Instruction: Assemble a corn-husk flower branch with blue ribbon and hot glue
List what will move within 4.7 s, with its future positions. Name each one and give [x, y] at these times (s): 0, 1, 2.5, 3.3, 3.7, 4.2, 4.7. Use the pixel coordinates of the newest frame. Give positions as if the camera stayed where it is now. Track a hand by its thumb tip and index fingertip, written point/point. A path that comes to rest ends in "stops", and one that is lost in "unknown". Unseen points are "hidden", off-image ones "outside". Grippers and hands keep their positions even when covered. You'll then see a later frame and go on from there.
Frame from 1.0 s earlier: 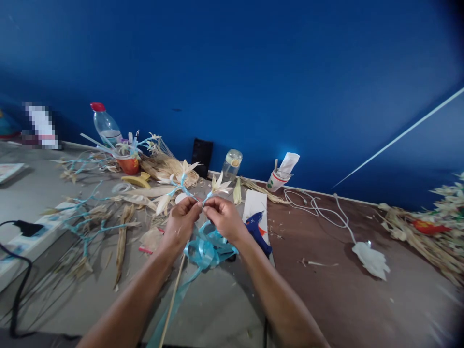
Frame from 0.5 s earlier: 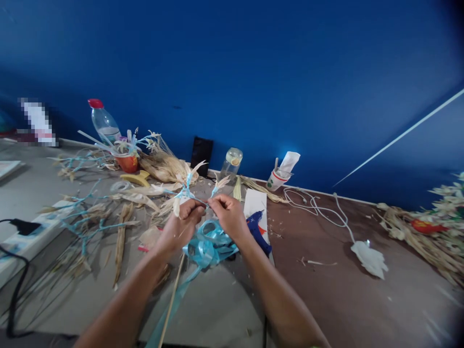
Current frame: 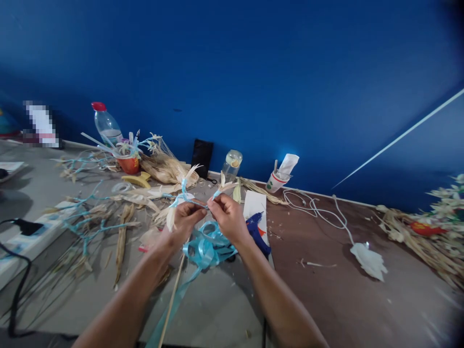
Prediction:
left hand: [209, 211]/[208, 213] [202, 203]/[203, 205] [211, 210]/[209, 206] [208, 209]/[208, 205] [207, 208]/[207, 208] [208, 206]/[204, 207] [207, 206]/[203, 208]
right hand: [209, 202]/[212, 209] [212, 198]/[211, 206] [218, 198]/[215, 203] [217, 198]/[215, 204] [216, 199]/[215, 206] [214, 198]/[214, 207] [210, 202]/[212, 212]

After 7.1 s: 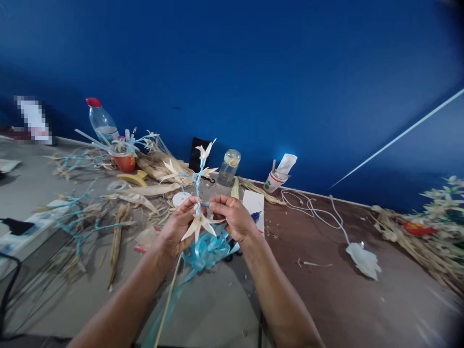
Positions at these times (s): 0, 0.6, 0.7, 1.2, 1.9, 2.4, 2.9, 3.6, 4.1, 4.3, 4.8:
corn-husk flower branch on a wooden stick: [198, 205] [191, 203] [192, 204] [192, 204] [200, 205] [195, 205] [198, 206] [195, 204] [191, 202] [188, 200] [184, 198]
blue hot glue gun: [256, 219] [256, 219] [256, 219] [256, 219] [256, 219] [256, 219] [256, 219] [256, 219] [256, 219] [256, 219] [250, 229]
left hand: [202, 208]/[199, 202] [198, 199]/[196, 204] [199, 198]/[196, 204] [199, 200]/[196, 207] [206, 207]/[202, 211] [202, 205]/[197, 208] [205, 208]/[203, 211] [200, 204]/[196, 205] [196, 202]/[192, 204] [191, 200]/[188, 203] [190, 200]/[186, 203]
right hand: [209, 205]/[211, 204] [202, 205]/[204, 211] [202, 204]/[206, 212] [202, 205]/[203, 209] [206, 199]/[206, 206] [205, 199]/[206, 207] [206, 201]/[207, 214] [200, 206]/[200, 211] [203, 204]/[201, 200] [220, 211]/[218, 203] [250, 239]/[255, 230]

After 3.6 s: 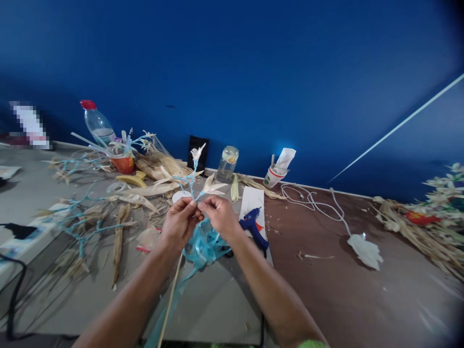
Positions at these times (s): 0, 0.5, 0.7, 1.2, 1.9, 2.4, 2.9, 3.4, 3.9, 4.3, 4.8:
corn-husk flower branch on a wooden stick: [194, 202] [190, 200] [186, 198] [183, 196] [183, 197] [186, 196] [188, 198] stops
blue hot glue gun: [252, 225] [252, 225] [252, 225] [251, 228] [264, 232] [217, 218] stops
left hand: [198, 202]/[195, 203] [194, 200]/[191, 202] [190, 198]/[187, 201] stops
right hand: [199, 204]/[199, 209] [202, 202]/[200, 198] [219, 208]/[217, 200] [251, 235]/[256, 225] [249, 224]/[244, 217] [211, 225]/[210, 222] [210, 225]/[211, 221] [211, 226]/[211, 222] [212, 226]/[214, 223] stops

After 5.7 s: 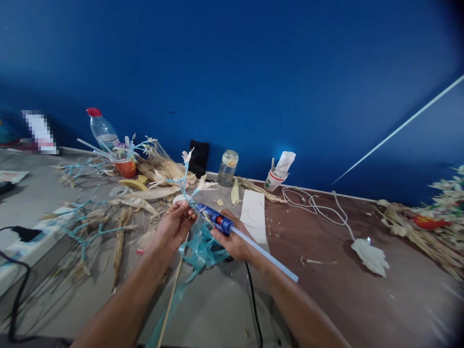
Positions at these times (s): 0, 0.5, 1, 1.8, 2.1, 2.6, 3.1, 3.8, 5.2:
corn-husk flower branch on a wooden stick: [188, 202] [189, 202] [190, 203] [188, 201] [190, 201] [193, 204] [194, 205] [203, 205] [197, 206]
blue hot glue gun: [218, 220] [219, 220] [217, 221] [243, 211] [245, 216] [246, 225] stops
left hand: [190, 203]/[186, 204] [190, 203]/[186, 205] [191, 203]/[187, 205] [189, 201]/[184, 203] [191, 201]/[187, 204] [195, 204]/[190, 205] [198, 205]/[193, 207] [203, 210]/[205, 206] [201, 209]/[198, 206]
right hand: [214, 229]/[218, 226] [213, 230]/[217, 227] [213, 230]/[217, 229] [241, 217]/[243, 216] [246, 224]/[250, 220] [246, 214]/[243, 209] [198, 206]/[197, 209] [207, 204]/[209, 211] [203, 214]/[202, 217]

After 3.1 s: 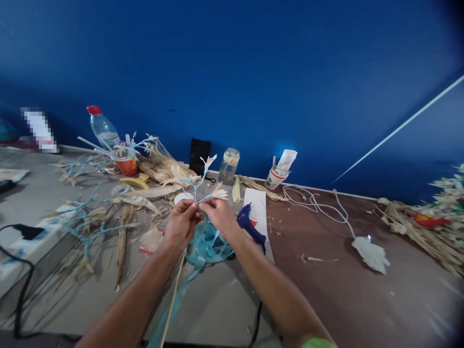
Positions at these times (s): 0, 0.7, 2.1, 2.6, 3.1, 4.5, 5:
left hand: [200, 203]/[196, 205] [205, 208]/[207, 204] [203, 207]/[200, 204] [202, 211]/[203, 207] [205, 207]/[203, 207] [197, 201]/[196, 203] [195, 199]/[195, 203]
right hand: [200, 204]/[198, 207] [209, 202]/[211, 209] [205, 212]/[204, 215] [205, 215]/[205, 217] [205, 211]/[204, 215] [205, 210]/[208, 216] [206, 206]/[209, 217]

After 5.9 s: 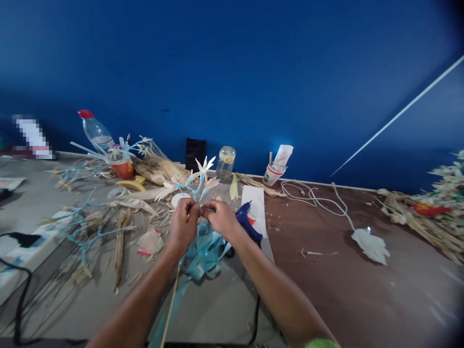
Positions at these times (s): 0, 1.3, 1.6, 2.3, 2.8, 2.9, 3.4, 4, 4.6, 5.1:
light blue ribbon: [204, 251] [201, 253] [201, 254] [204, 250] [204, 251] [204, 254] [203, 257] [201, 259] stops
left hand: [197, 206]/[195, 206] [199, 210]/[199, 207] [197, 216]/[199, 211] [200, 211]/[196, 210] [198, 210]/[195, 208] [198, 212]/[196, 208] [198, 210]/[196, 209] [201, 205]/[192, 209] stops
right hand: [200, 211]/[198, 213] [201, 214]/[197, 211] [199, 219]/[195, 219] [204, 206]/[207, 214] [202, 206]/[208, 214] [200, 210]/[207, 215] [200, 220]/[205, 218] [201, 217]/[200, 220] stops

